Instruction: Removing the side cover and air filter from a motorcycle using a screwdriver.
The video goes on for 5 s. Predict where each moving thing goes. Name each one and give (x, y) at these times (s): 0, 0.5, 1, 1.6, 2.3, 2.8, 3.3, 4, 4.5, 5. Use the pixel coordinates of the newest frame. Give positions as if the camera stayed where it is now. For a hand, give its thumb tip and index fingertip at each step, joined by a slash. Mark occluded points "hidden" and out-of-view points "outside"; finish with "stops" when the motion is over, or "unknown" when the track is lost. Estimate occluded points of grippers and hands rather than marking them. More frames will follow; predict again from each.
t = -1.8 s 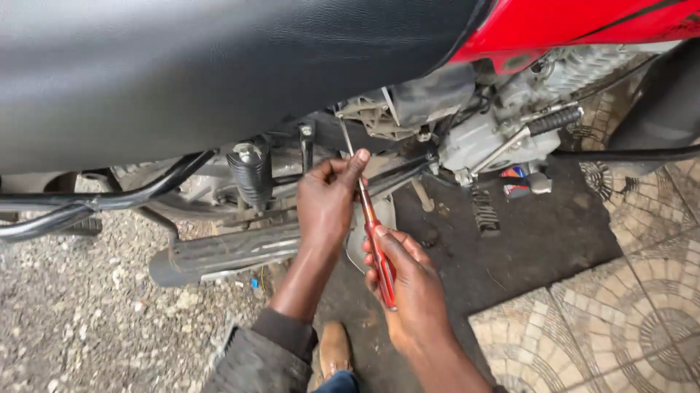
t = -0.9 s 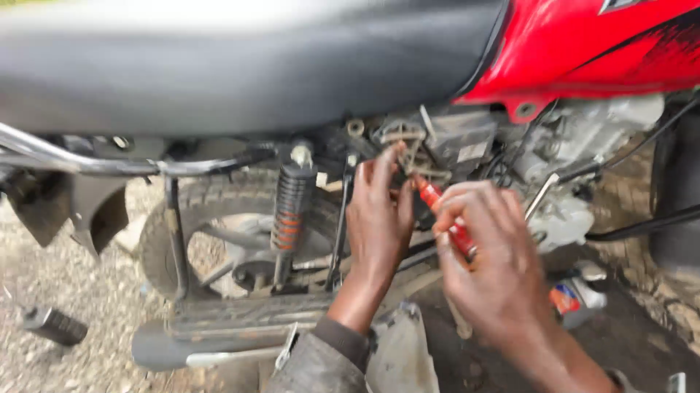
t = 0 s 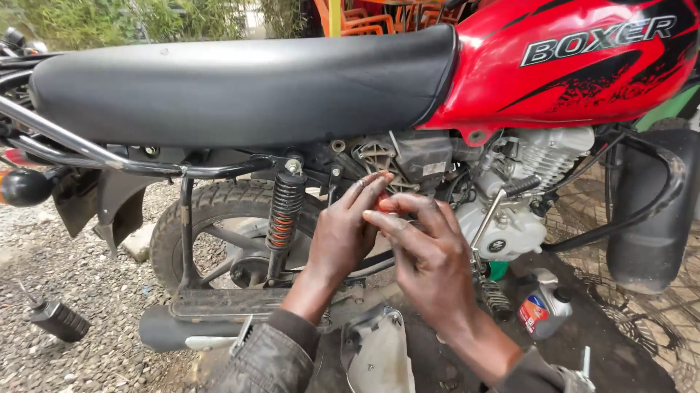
red-handled screwdriver: (382, 203) (372, 209) (383, 214) (377, 211) (376, 213) (381, 218) (391, 221) (388, 224) (383, 220) (390, 222)
left hand: (378, 213)/(387, 178) (382, 211)/(375, 187) (387, 216)/(379, 204) (382, 217)/(387, 190) (379, 207)/(376, 194) (386, 207)/(381, 195) (382, 213)/(392, 195) (384, 218)/(395, 196) (386, 215)/(395, 194) (385, 217)/(402, 192)
right hand: (387, 231)/(366, 216) (361, 238)/(381, 222) (376, 239)/(390, 230) (380, 237)/(376, 216) (368, 243)/(385, 226) (375, 248)/(396, 227) (385, 250)/(403, 233) (386, 253)/(397, 243) (389, 252)/(389, 238) (390, 250)/(383, 228)

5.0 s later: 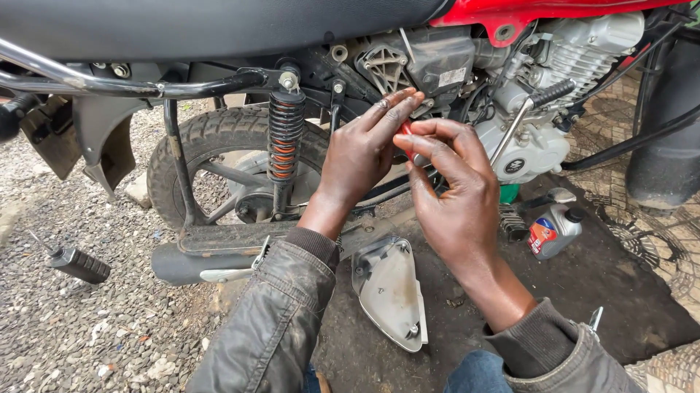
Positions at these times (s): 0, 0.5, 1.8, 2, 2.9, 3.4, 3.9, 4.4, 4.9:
red-handled screwdriver: (406, 131) (405, 132) (405, 126) (407, 130) (397, 123) (398, 127) (403, 126) (427, 150) (424, 153)
left hand: (398, 130)/(419, 96) (399, 125)/(411, 99) (395, 123)/(413, 102) (400, 126)/(410, 109) (365, 92)/(370, 88) (370, 58)/(378, 72) (372, 71)/(381, 75) (381, 115)/(395, 118) (397, 114)/(404, 110)
right hand: (407, 161)/(400, 133) (400, 158)/(409, 135) (406, 159)/(411, 124) (410, 153)/(427, 145) (419, 160)/(398, 125) (384, 181)/(400, 131) (404, 171)/(404, 131) (444, 180)/(444, 157) (434, 181)/(437, 157)

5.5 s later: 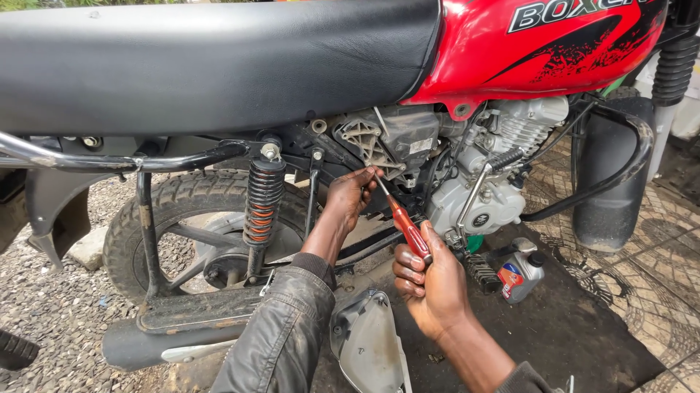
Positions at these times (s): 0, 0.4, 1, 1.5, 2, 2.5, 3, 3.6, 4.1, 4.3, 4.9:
red-handled screwdriver: (398, 212) (394, 211) (394, 214) (393, 215) (400, 212) (395, 215) (395, 208) (397, 214) (416, 220) (415, 216) (413, 221)
left hand: (372, 170)/(379, 169) (384, 177)/(383, 190) (385, 177)/(385, 191) (382, 174)/(388, 186) (385, 172)/(390, 186) (384, 173)/(388, 188) (368, 164)/(379, 176) (371, 160)/(379, 167) (368, 164)/(377, 173) (372, 160)/(380, 172) (370, 170)/(385, 177)
right hand: (421, 225)/(400, 224) (383, 238)/(397, 204) (386, 245)/(397, 207) (388, 243)/(395, 206) (398, 235)/(406, 203) (391, 248)/(399, 211) (395, 241)/(397, 213) (396, 245)/(400, 217) (424, 248)/(422, 223) stops

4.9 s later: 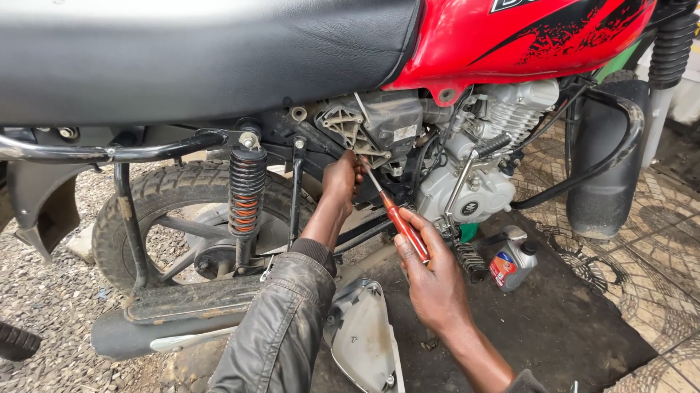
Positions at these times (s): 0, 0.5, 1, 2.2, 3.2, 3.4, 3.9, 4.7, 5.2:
red-handled screwdriver: (390, 207) (414, 204) (419, 204) (418, 199) (425, 203) (425, 199) (423, 197) (420, 202) (423, 203)
left hand: (353, 157)/(369, 164) (396, 169)/(406, 172) (399, 165)/(406, 165) (415, 170)/(410, 191) (425, 183)/(425, 208) (428, 189)/(426, 206) (431, 186)/(431, 208) (427, 187)/(438, 204) (424, 186)/(433, 202)
right hand: (400, 237)/(398, 211) (423, 228)/(426, 209) (430, 228)/(431, 209) (418, 227)/(417, 199) (434, 237)/(420, 227) (432, 232)/(437, 205) (435, 237)/(436, 207) (425, 236)/(427, 227) (434, 237)/(431, 224)

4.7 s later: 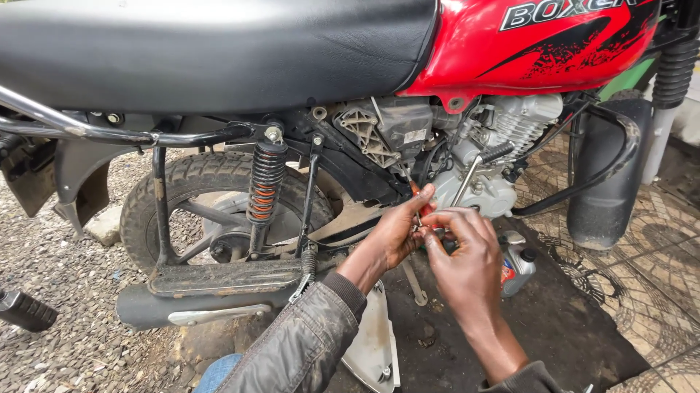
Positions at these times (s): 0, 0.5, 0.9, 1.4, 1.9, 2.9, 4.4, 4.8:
red-handled screwdriver: (423, 202) (426, 203) (427, 201) (424, 205) (427, 206) (433, 210) (427, 215) (410, 176)
left hand: (431, 189)/(440, 206) (428, 188)/(436, 204) (429, 189)/(437, 203) (424, 193)/(436, 192) (423, 188)/(438, 196) (422, 194)/(434, 203) (385, 164)/(401, 162) (384, 137)/(399, 138)
right hand: (426, 231)/(428, 223) (435, 232)/(432, 220) (434, 229)/(437, 220) (431, 227)/(445, 220) (438, 226)/(446, 217) (444, 226)/(449, 216) (437, 241)/(438, 217) (418, 200)/(415, 178)

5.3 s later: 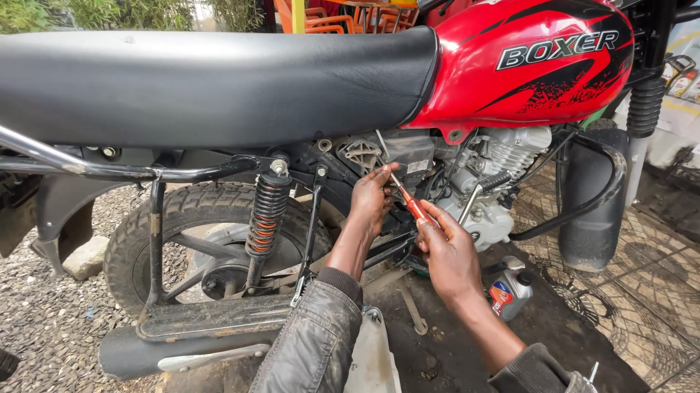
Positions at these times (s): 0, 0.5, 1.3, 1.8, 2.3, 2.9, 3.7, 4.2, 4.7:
left hand: (388, 168)/(396, 164) (389, 167)/(395, 164) (402, 165)/(402, 182) (401, 159)/(413, 183) (404, 169)/(416, 180) (395, 176)/(413, 176) (387, 168)/(407, 171) (388, 169)/(404, 167) (373, 166)/(373, 152)
right hand: (423, 222)/(419, 203) (419, 220)/(415, 203) (403, 223)/(413, 191) (426, 229)/(410, 208) (419, 218)/(416, 196) (425, 218)/(424, 200) (443, 228)/(421, 201) (414, 233)/(415, 217) (414, 235)/(419, 202)

